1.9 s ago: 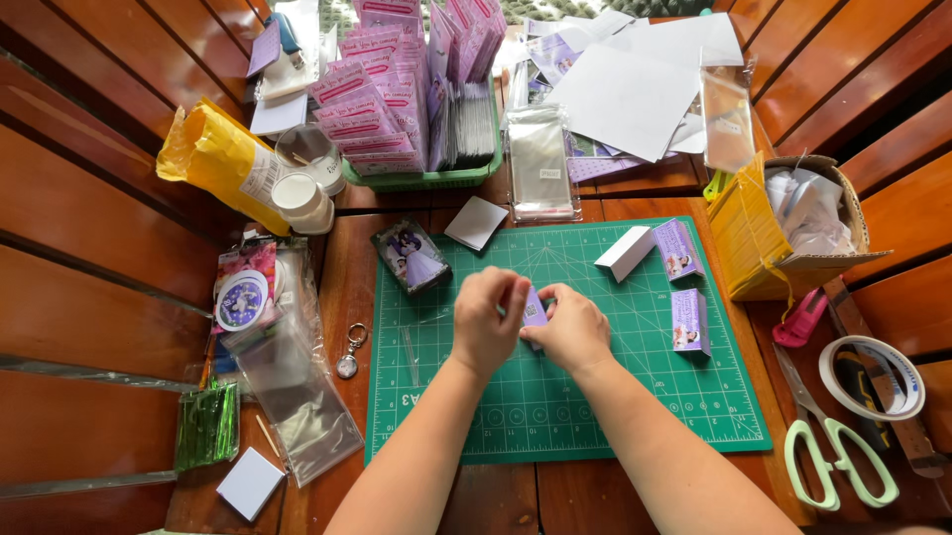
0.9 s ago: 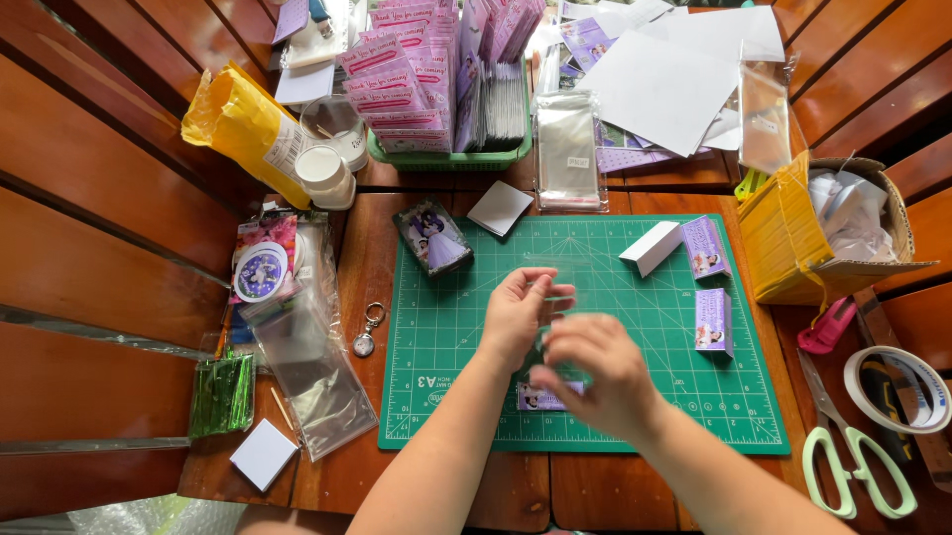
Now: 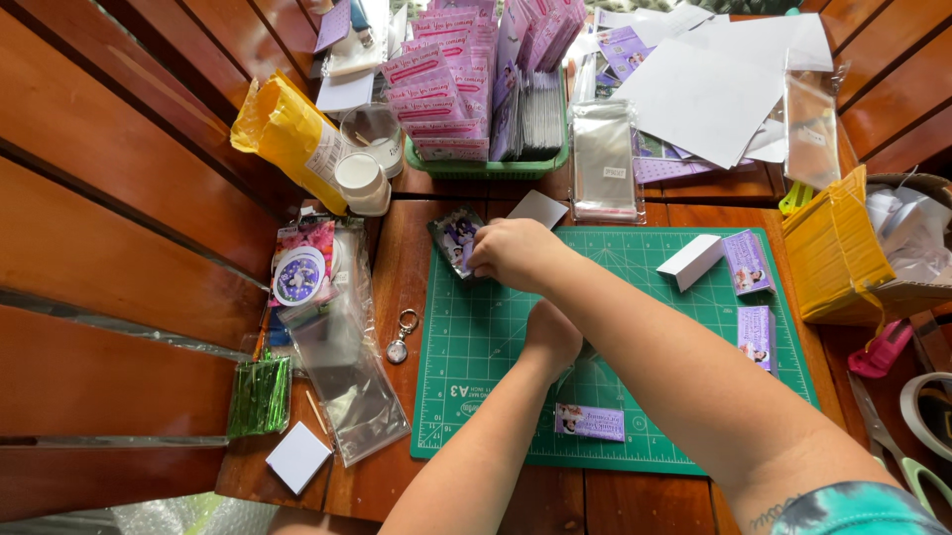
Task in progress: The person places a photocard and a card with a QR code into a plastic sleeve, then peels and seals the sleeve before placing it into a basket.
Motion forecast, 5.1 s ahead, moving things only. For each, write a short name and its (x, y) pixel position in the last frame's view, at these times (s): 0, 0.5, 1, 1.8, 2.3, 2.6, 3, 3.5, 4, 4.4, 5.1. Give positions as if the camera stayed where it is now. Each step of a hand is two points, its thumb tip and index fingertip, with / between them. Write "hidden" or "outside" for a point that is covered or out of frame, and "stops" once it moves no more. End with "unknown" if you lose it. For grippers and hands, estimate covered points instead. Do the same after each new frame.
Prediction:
purple folded QR code header card: (589, 422) (593, 421) (589, 417) (588, 414) (587, 413) (588, 409) (589, 394) (592, 386) (594, 386) (597, 369) (596, 364)
clear plastic sleeve: (591, 372) (595, 351) (592, 357) (592, 357) (595, 352) (595, 344) (600, 329) (598, 326) (600, 326) (608, 308) (607, 305)
photocard with dark back: (458, 241) (599, 192) (623, 239) (630, 264) (603, 313) (597, 326) (608, 313) (601, 325) (601, 325) (611, 305) (610, 304)
left hand: (591, 294)/(596, 302) (595, 294)/(603, 294) (599, 296)/(604, 293) (595, 297)/(593, 296) (604, 294)/(603, 292) (607, 292)/(605, 285) (615, 317)/(607, 306) (614, 312)/(609, 299) (612, 315)/(607, 297) (622, 336)/(614, 311) (621, 332)/(613, 304)
right hand: (472, 274)/(477, 270) (626, 182)/(626, 171) (659, 235)/(662, 203) (654, 246)/(647, 211) (614, 271)/(603, 268) (606, 310)/(595, 274) (613, 279)/(617, 263) (609, 280)/(608, 274) (612, 300)/(606, 280) (625, 280)/(624, 261) (621, 275)/(620, 256)

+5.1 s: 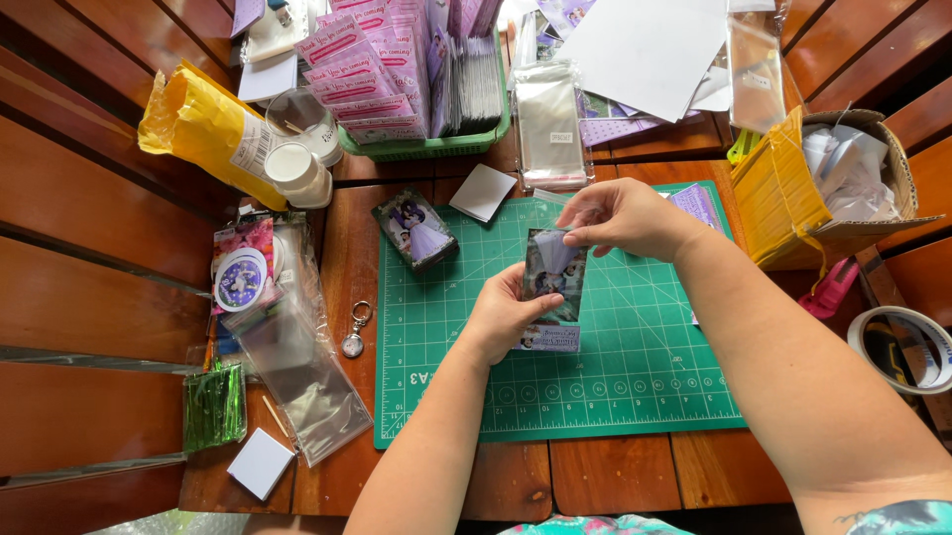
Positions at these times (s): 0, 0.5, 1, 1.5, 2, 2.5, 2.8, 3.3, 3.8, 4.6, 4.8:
purple folded QR code header card: (547, 337) (547, 337) (547, 336) (547, 336) (546, 335) (544, 301) (543, 281) (538, 257) (551, 266) stops
clear plastic sleeve: (553, 276) (553, 277) (554, 277) (553, 277) (554, 278) (586, 263) (594, 289) (566, 312) (572, 318) stops
photocard with dark back: (555, 275) (555, 276) (554, 277) (554, 276) (555, 276) (586, 263) (591, 289) (563, 303) (572, 311) stops
left hand: (569, 303)/(559, 275) (564, 296)/(558, 269) (563, 294)/(558, 267) (562, 294)/(555, 267) (566, 298)/(560, 271) (567, 320)/(568, 307) (517, 292)/(549, 286) (535, 294)/(539, 273) (550, 303)/(569, 270) (572, 341)/(559, 273) (568, 340)/(556, 274)
right hand: (564, 245)/(562, 225) (560, 243)/(559, 230) (560, 244)/(558, 229) (558, 244)/(558, 230) (563, 250)/(550, 192) (602, 239)/(599, 214) (607, 300)/(604, 282) (579, 377)/(583, 352) (594, 371)/(589, 367) (600, 380)/(596, 381) (613, 417)/(607, 420)

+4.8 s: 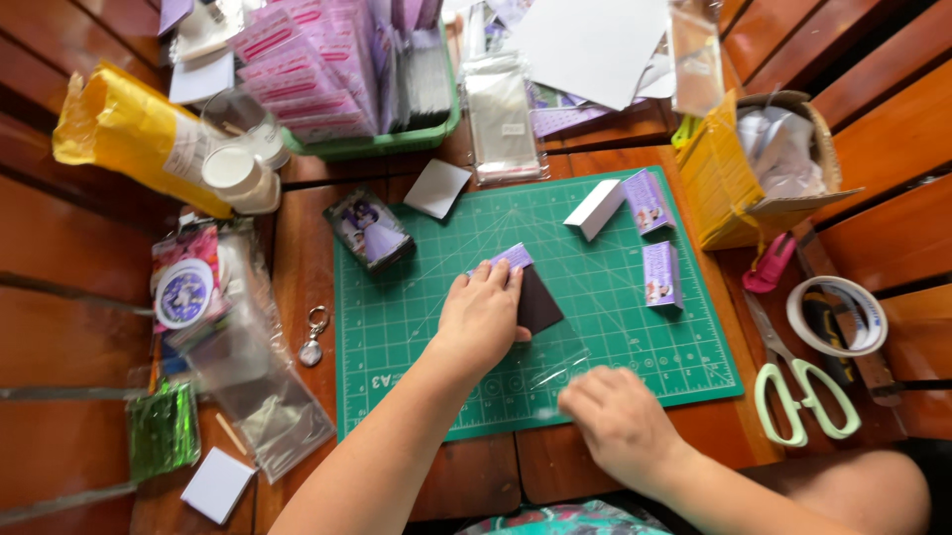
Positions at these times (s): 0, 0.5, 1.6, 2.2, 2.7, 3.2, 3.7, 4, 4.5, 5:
left hand: (530, 332)/(515, 267) (530, 334)/(517, 268) (528, 339)/(517, 272) (529, 341)/(517, 270) (526, 341)/(517, 269) (517, 341)/(516, 270) (514, 350)/(518, 276) (529, 284)/(510, 307) (528, 310)/(511, 311) (529, 312)/(510, 310)
right hand: (574, 406)/(569, 409) (810, 141)/(817, 138) (582, 344)/(574, 317) (557, 332)/(559, 293) (565, 328)/(558, 295) (582, 336)/(569, 330) (566, 314)/(561, 312) (559, 309)/(557, 305) (570, 292)/(570, 274) (559, 306)/(560, 297)

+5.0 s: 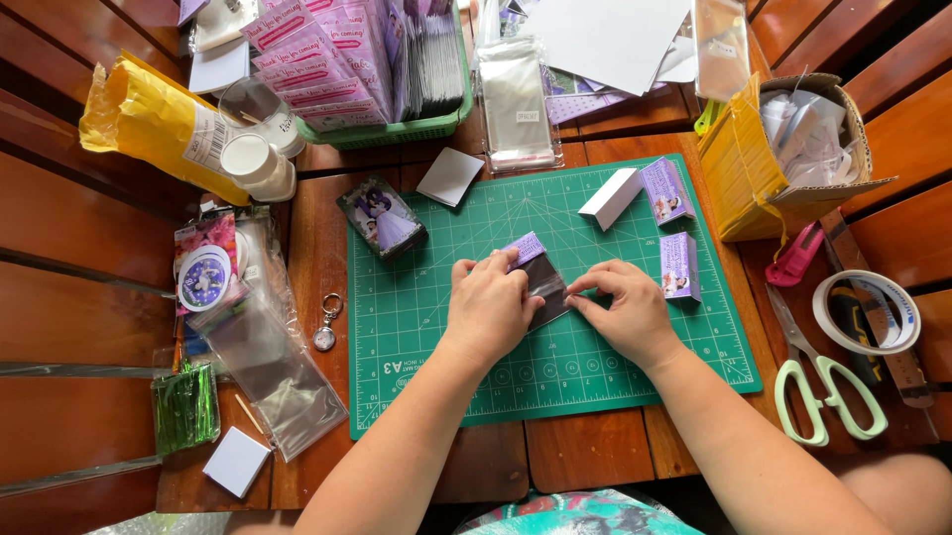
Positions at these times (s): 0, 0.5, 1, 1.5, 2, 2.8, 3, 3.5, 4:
purple folded QR code header card: (524, 248) (523, 248) (524, 248) (523, 248) (523, 248) (517, 243) (500, 236) stops
clear plastic sleeve: (543, 290) (542, 289) (541, 288) (540, 286) (541, 287) (536, 283) (526, 282) stops
photocard with dark back: (543, 290) (542, 289) (541, 288) (540, 286) (541, 287) (536, 283) (526, 282) stops
left hand: (539, 303)/(520, 300) (539, 304)/(519, 301) (543, 303)/(541, 288) (539, 306)/(520, 284) (541, 305)/(524, 301) (542, 310)/(523, 296) (530, 315)/(503, 300) (531, 317)/(521, 314) (536, 300)/(526, 292)
right hand: (569, 297)/(571, 288) (571, 298)/(571, 294) (570, 297)/(563, 290) (570, 294)/(559, 286) (569, 296)/(558, 287) (567, 296)/(557, 286) (569, 295)/(557, 288) (560, 298)/(557, 289) (547, 304)/(558, 288)

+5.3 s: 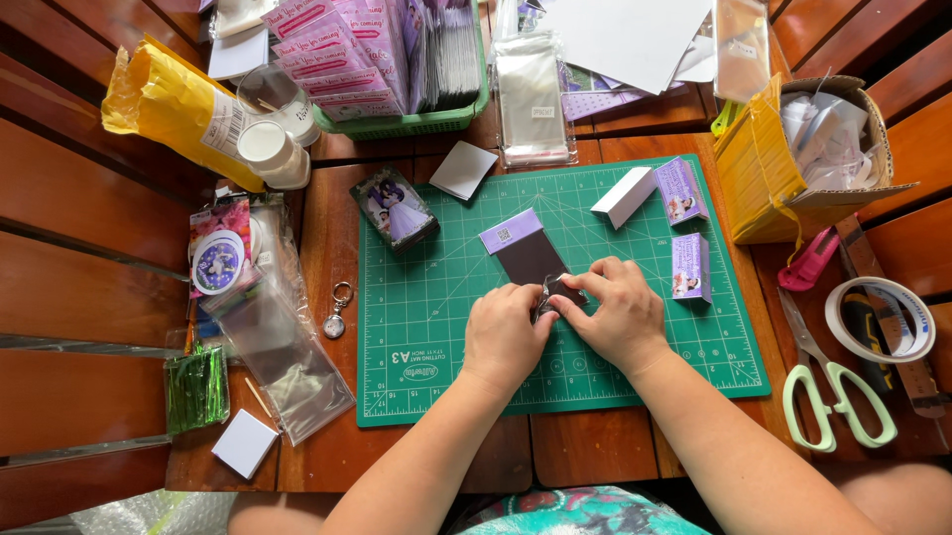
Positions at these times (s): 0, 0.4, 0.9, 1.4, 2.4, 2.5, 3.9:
left hand: (552, 317)/(541, 293) (553, 304)/(537, 306) (539, 299)/(537, 307) (540, 289)/(540, 299) (538, 283)/(537, 287) (537, 280)/(539, 286) (546, 312)/(548, 312)

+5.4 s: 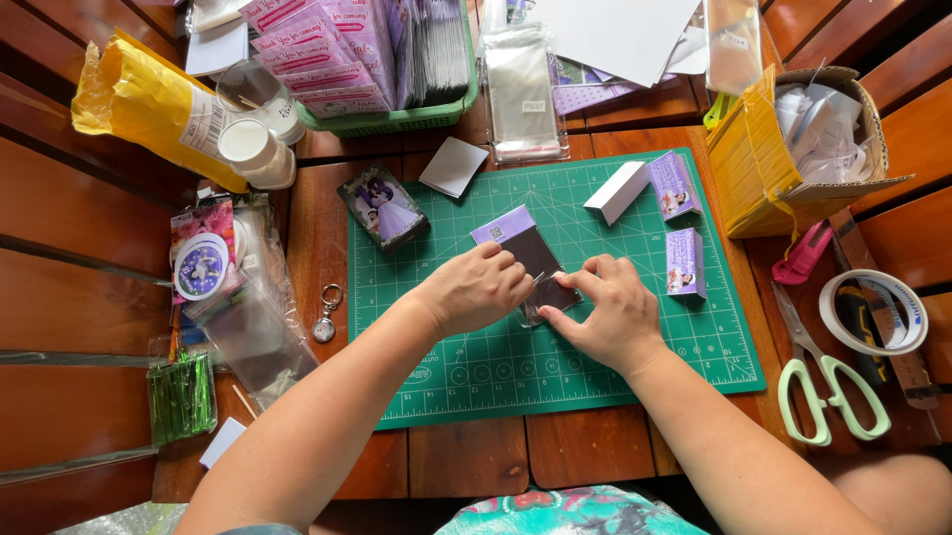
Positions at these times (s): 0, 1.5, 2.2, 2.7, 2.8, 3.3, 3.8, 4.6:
left hand: (523, 285)/(513, 289) (526, 283)/(522, 272) (529, 297)/(544, 285) (542, 298)/(553, 285) (538, 303)/(551, 275) (511, 317)/(524, 271) (567, 393)/(554, 310) (549, 409)/(535, 331)
right hand: (546, 313)/(561, 283) (545, 311)/(562, 284) (548, 311)/(562, 282) (567, 290)/(567, 290) (570, 289)/(569, 288) (582, 303)/(581, 298) (571, 329)/(560, 305) (565, 332)/(563, 270)

